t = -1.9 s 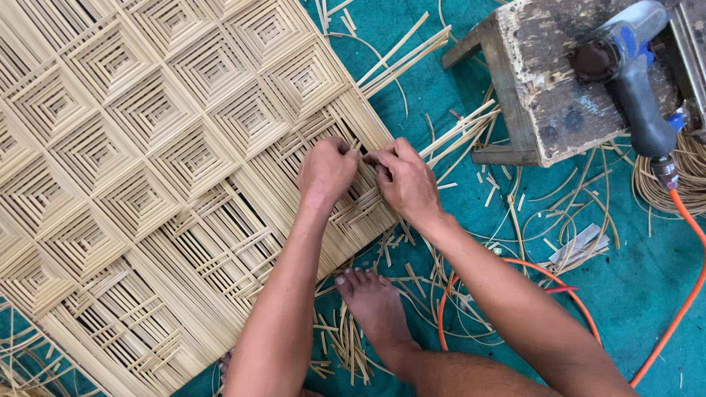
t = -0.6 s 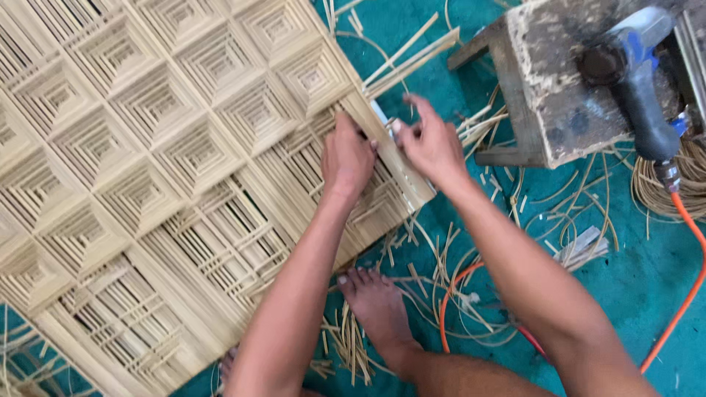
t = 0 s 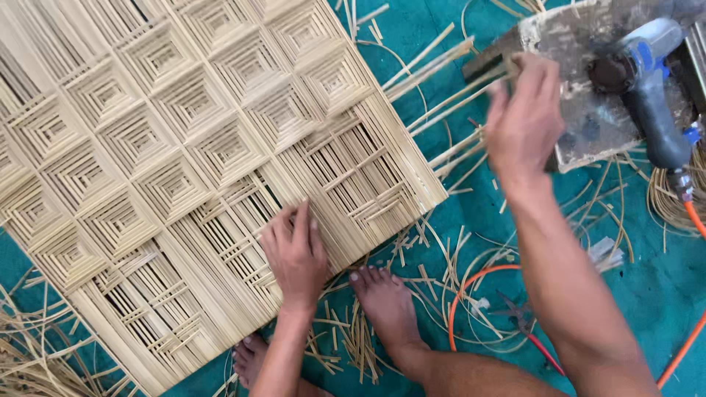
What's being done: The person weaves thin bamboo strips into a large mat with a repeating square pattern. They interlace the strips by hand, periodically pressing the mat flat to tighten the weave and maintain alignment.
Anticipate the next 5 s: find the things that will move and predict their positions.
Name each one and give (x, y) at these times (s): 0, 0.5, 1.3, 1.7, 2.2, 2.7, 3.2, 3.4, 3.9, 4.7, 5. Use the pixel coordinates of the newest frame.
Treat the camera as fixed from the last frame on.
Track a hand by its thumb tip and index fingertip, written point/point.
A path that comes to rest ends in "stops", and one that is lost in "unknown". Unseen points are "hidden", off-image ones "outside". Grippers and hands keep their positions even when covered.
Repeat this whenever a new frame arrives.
thin bamboo strip: (447, 106) (433, 117) (433, 118) (416, 97) (428, 91) (426, 91) (411, 87) stops
left hand: (314, 220)/(303, 200) (317, 225)/(315, 203) (332, 207)/(329, 170) (332, 208)/(323, 162) (330, 205)/(322, 162) (331, 205)/(322, 164) (159, 359)/(170, 325) (212, 309)/(201, 271) (200, 268)/(165, 246) (182, 350)/(141, 339) (153, 354)/(110, 346)
right hand: (498, 82)/(515, 60) (366, 164)/(364, 169) (371, 177)/(366, 175) (370, 137)/(368, 133) (358, 109)/(370, 108) (354, 102)/(361, 97) (354, 155)/(345, 142) (365, 165)/(337, 143) (339, 162)/(319, 145) (360, 226)/(349, 205) (266, 300)/(241, 280)

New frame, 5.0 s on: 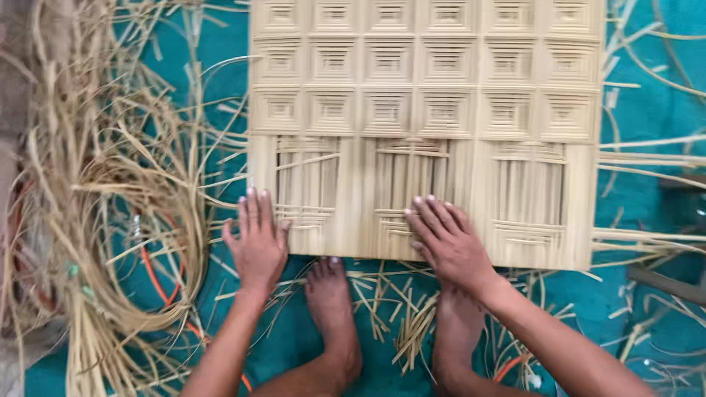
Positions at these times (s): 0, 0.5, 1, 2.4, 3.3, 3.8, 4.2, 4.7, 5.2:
coiled bundle of bamboo strips: (138, 226) (138, 226) (138, 226) (157, 211) (107, 215) (111, 241) stops
long thin bamboo strip: hidden hidden hidden (234, 243) (225, 145) (239, 164) (271, 212) (241, 216) (288, 231)
left hand: (290, 221)/(267, 194) (270, 226)/(274, 208) (244, 147)/(241, 147) (237, 244)/(236, 241) (186, 228)/(186, 217) (335, 270)/(330, 259) (227, 233)/(245, 215) (284, 247)/(281, 258) (281, 245)/(289, 241)
right hand: (410, 243)/(404, 215) (472, 255)/(449, 232) (303, 160)/(297, 146) (234, 239)/(236, 232) (311, 187)/(305, 180) (332, 191)/(332, 193) (336, 209)/(336, 201) (287, 236)/(288, 230) (297, 219)/(301, 204)

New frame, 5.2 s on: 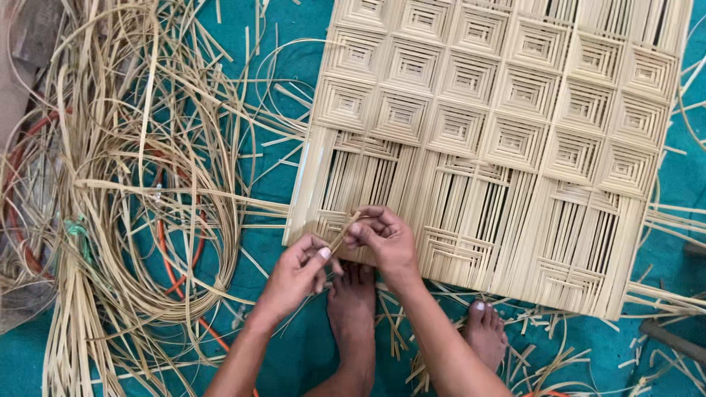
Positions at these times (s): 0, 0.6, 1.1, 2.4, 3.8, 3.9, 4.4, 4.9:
long thin bamboo strip: (340, 237) (267, 203) (288, 174) (290, 175) (289, 175) (288, 177) (287, 178) (294, 171)
left hand: (330, 251)/(337, 248) (283, 206)/(294, 200) (282, 183)/(294, 176) (285, 186)/(295, 177) (282, 184)/(293, 175) (281, 186)/(293, 174) (280, 180)/(292, 174) (287, 174)/(289, 174)
right hand: (354, 227)/(358, 212) (332, 183)/(327, 175) (323, 177)/(332, 163) (330, 167)/(335, 167) (329, 172)/(323, 168) stops

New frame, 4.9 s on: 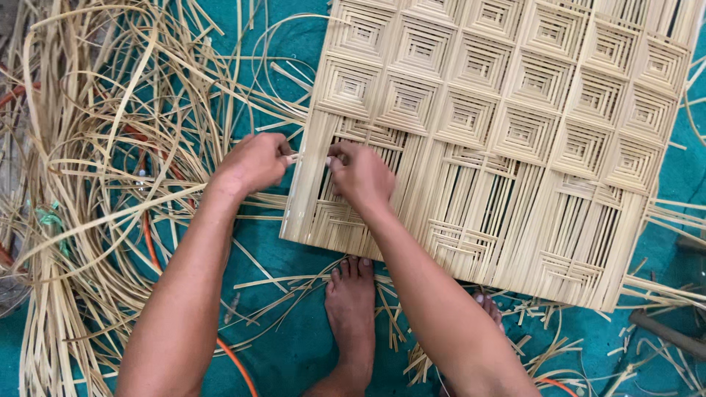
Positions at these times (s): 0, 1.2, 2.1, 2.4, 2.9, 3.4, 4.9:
long thin bamboo strip: (296, 159) (329, 171) (360, 169) (381, 187) (393, 170) (396, 172) (432, 189)
left hand: (288, 162)/(290, 162) (295, 162)/(293, 142) (353, 170)/(358, 168) (366, 181)/(383, 172) (387, 177)/(384, 179) (390, 178)/(386, 179) (403, 183)/(410, 168)
right hand: (333, 164)/(327, 158) (344, 187)/(351, 185) (367, 165)/(370, 159) (390, 186)/(390, 182) (401, 200)/(397, 187) (407, 207)/(397, 190) (441, 189)/(429, 185)

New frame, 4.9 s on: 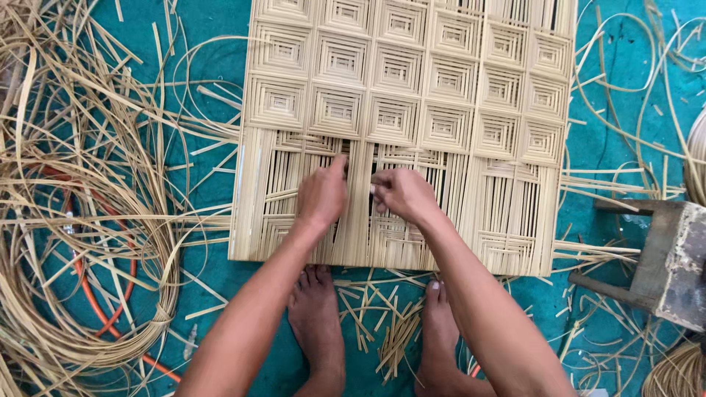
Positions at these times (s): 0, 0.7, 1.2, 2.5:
long thin bamboo strip: (372, 189) (383, 187) (371, 194) (384, 200)
left hand: (345, 186)/(350, 171) (328, 187)/(344, 159) (333, 195)/(349, 147) (326, 183)/(329, 157)
right hand: (379, 187)/(369, 185) (398, 195)/(391, 190) (372, 199)/(377, 197) (402, 176)/(394, 168)

